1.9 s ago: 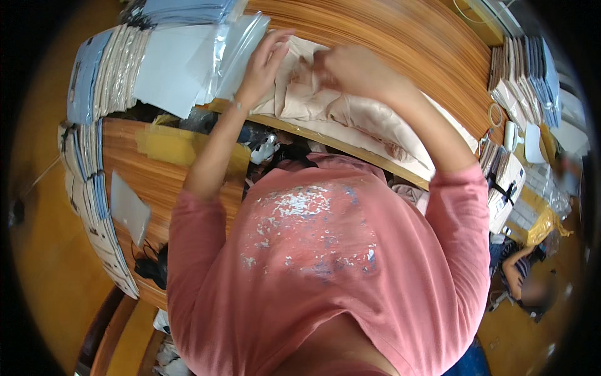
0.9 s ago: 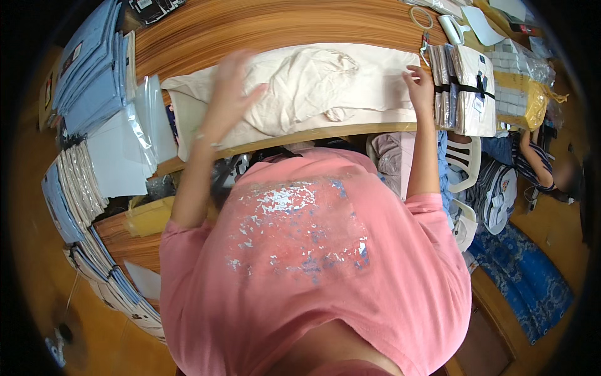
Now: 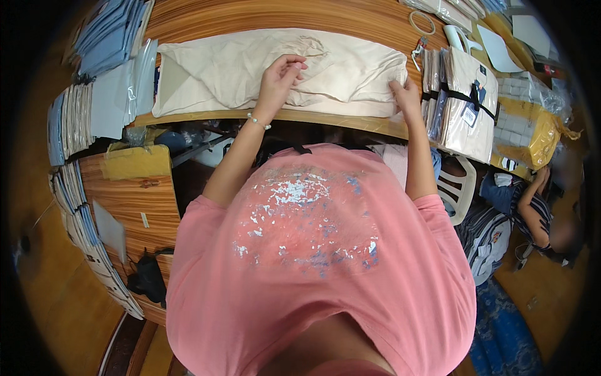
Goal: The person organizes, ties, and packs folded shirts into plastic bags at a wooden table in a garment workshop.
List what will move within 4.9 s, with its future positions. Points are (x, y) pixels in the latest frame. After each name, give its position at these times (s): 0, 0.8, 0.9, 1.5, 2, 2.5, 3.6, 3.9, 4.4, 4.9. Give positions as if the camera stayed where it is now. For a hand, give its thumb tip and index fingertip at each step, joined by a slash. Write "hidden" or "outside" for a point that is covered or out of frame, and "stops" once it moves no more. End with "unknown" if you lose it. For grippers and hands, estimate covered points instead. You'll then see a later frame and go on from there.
cream shirt with hang tag: (282, 73) (247, 75) (240, 75) (232, 72) (225, 64) (237, 57) (245, 56) (243, 56) (242, 50) (221, 34)
left hand: (298, 63)/(304, 60) (342, 117)/(325, 81) (337, 107)/(317, 76) (209, 68)/(216, 61) (211, 63)/(214, 60) (212, 62)/(215, 59) (198, 55)/(205, 58) (207, 56)/(207, 60) (222, 62)/(226, 64) (188, 33)/(185, 29)
right hand: (389, 81)/(390, 76) (354, 63)/(339, 45) (352, 53)/(328, 44) (259, 18)/(254, 13) (272, 18)/(273, 26) (273, 19)/(270, 21) (268, 13)/(267, 6) (268, 22)/(267, 6) (271, 15)/(281, 3) outside

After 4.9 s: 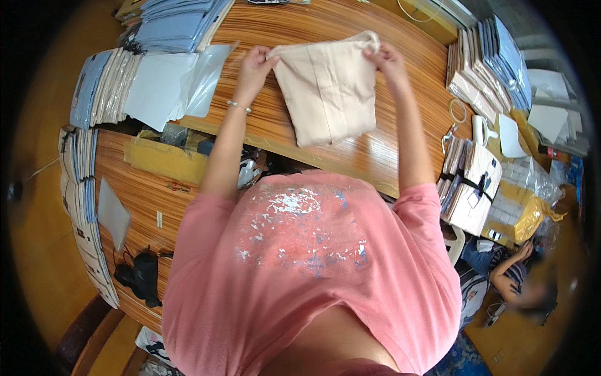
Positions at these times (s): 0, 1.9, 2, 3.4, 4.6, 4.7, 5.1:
cream shirt with hang tag: (328, 89) (328, 123) (328, 123) (331, 128) stops
clear plastic bag: (114, 213) (114, 213) (114, 213) (114, 213) (140, 182) (139, 182) (120, 112)
left hand: (277, 58)/(273, 51) (340, 152)/(343, 147) (339, 152)/(343, 146) (146, 122)/(145, 117) (138, 190)/(134, 190) (135, 190)/(126, 188) (105, 165)/(136, 139)
right hand: (364, 52)/(365, 49) (362, 116)/(365, 110) (362, 113)/(365, 107) (223, 136)/(224, 126) (141, 179)/(134, 178) (135, 173)/(128, 174) (118, 77)/(116, 76)

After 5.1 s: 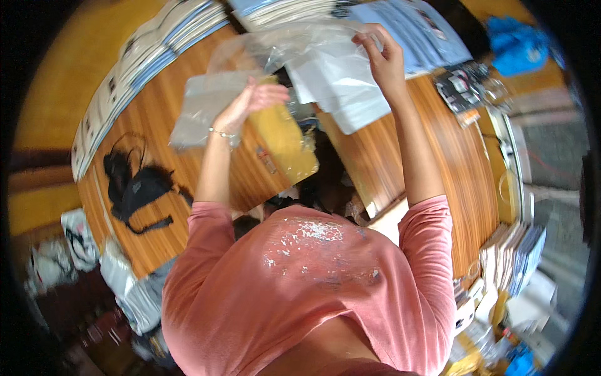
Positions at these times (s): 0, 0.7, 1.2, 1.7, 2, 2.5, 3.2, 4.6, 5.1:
cream shirt with hang tag: (390, 222) (390, 222) (390, 222) (390, 222) (390, 222) (392, 210) (408, 202) (445, 194) (447, 194)
clear plastic bag: (296, 49) (470, 173) (456, 173) (453, 174) (447, 183) (406, 201) (409, 208) (444, 204) (446, 203)
left hand: (245, 76)/(285, 88) (448, 159)/(447, 157) (424, 163)/(422, 159) (422, 178)/(421, 173) (412, 186)/(414, 178) (370, 213)/(376, 206) (377, 217)/(378, 208) (407, 222)/(414, 220) (413, 224)/(424, 218)
right hand: (361, 38)/(357, 33) (490, 210)/(473, 192) (448, 209)/(446, 210) (443, 219)/(442, 219) (439, 228)/(440, 230) (400, 257)/(400, 256) (410, 254)/(408, 258) (422, 227)/(429, 221) (435, 222)/(444, 209)

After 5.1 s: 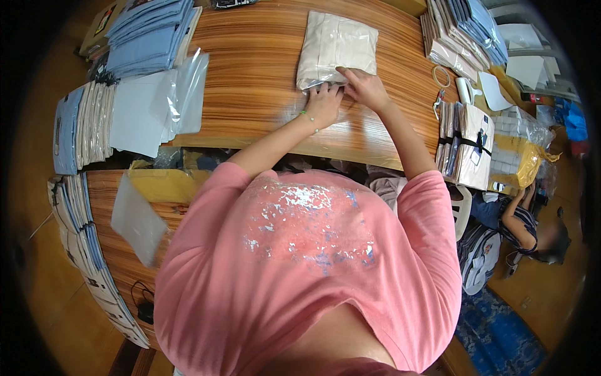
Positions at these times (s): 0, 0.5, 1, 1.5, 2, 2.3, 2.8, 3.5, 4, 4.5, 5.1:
cream shirt with hang tag: (338, 52) (336, 59) (336, 64) (335, 64) (334, 64) (336, 66) (336, 64) (336, 62) (336, 60) (333, 68) (332, 66)
clear plastic bag: (334, 62) (334, 71) (335, 73) (335, 73) (332, 74) (334, 76) (334, 77) (335, 72) (335, 73) (330, 82) (329, 87)
left hand: (335, 108)/(339, 93) (323, 104)/(325, 96) (339, 108)/(356, 98) unknown
right hand: (347, 86)/(339, 69) (338, 110)/(338, 97) (304, 122)/(303, 117) (304, 132)/(305, 127) (322, 137)/(321, 128) (334, 129)/(334, 125) (330, 152)/(328, 144) (362, 141)/(361, 137) (356, 143)/(353, 137) (373, 144)/(370, 135) (366, 126)/(363, 119)

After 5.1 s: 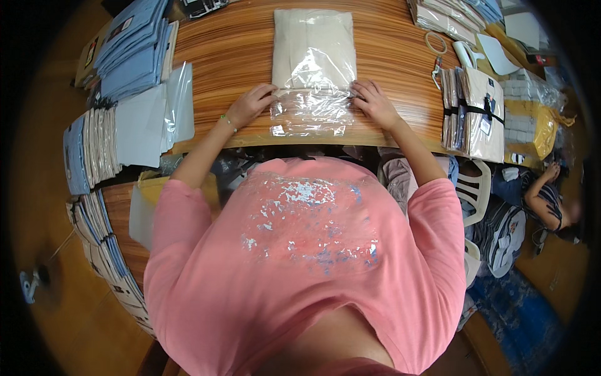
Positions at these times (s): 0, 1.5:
clear plastic bag: (314, 71) (313, 50)
left hand: (272, 106)/(279, 99) (271, 63)/(270, 66)
right hand: (361, 105)/(356, 99) (354, 61)/(354, 65)

